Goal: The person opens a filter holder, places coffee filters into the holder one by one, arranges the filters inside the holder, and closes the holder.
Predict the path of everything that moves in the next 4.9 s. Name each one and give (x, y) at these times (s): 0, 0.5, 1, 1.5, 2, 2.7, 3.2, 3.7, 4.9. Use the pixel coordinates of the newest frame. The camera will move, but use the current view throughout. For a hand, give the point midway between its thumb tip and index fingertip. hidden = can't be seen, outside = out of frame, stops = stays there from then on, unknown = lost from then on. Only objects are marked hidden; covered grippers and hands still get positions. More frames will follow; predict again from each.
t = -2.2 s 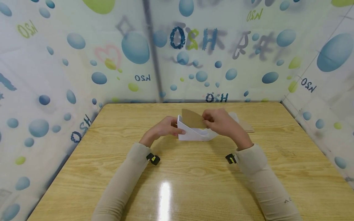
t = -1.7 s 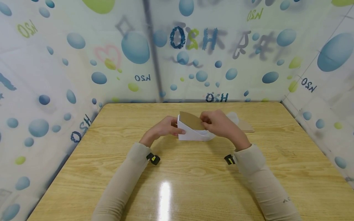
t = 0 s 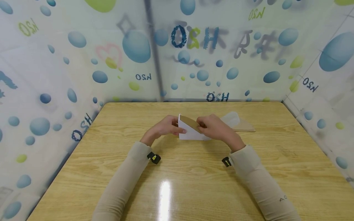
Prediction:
right hand: (195, 129) (194, 130) (192, 131) (192, 134) (190, 134) (188, 132) (189, 132) (193, 128) (213, 109)

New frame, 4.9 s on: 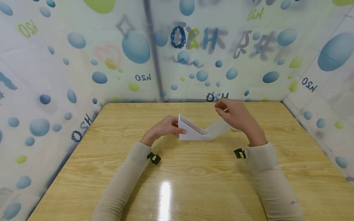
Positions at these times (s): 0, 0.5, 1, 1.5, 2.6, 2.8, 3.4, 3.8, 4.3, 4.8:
right hand: (213, 109) (226, 102) (234, 104) (236, 110) (249, 124) stops

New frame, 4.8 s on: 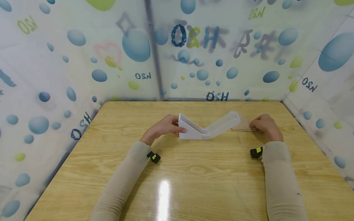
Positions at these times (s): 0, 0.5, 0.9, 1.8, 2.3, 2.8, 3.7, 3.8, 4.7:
brown paper coffee filter: (242, 123) (242, 119) (240, 114) (244, 98) (245, 94) (243, 92) (237, 91) (237, 91) (229, 91)
right hand: (249, 126) (248, 120) (248, 115) (252, 102) (254, 99) (251, 98) (246, 97) (246, 97) (238, 98)

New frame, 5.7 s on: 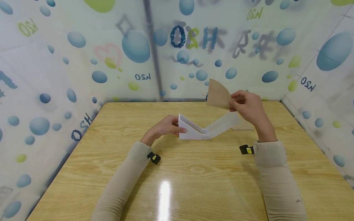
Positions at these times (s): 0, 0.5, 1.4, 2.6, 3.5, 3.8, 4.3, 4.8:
brown paper coffee filter: (218, 95) (211, 100) (202, 106) (194, 113) (191, 118) stops
right hand: (226, 100) (219, 105) (211, 110) (204, 115) (199, 119) (199, 120) stops

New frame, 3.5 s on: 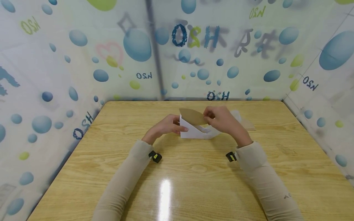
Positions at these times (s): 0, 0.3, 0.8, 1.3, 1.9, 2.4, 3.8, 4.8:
right hand: (201, 118) (200, 119) (200, 121) (199, 122) (199, 123) (198, 125) (198, 127) (196, 129)

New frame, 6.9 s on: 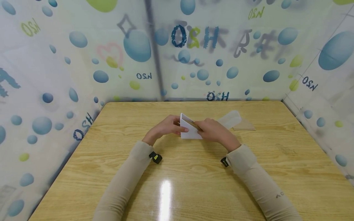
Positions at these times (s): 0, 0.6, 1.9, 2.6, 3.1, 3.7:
right hand: (194, 132) (192, 129) (193, 126) (207, 112) (222, 104) (236, 103)

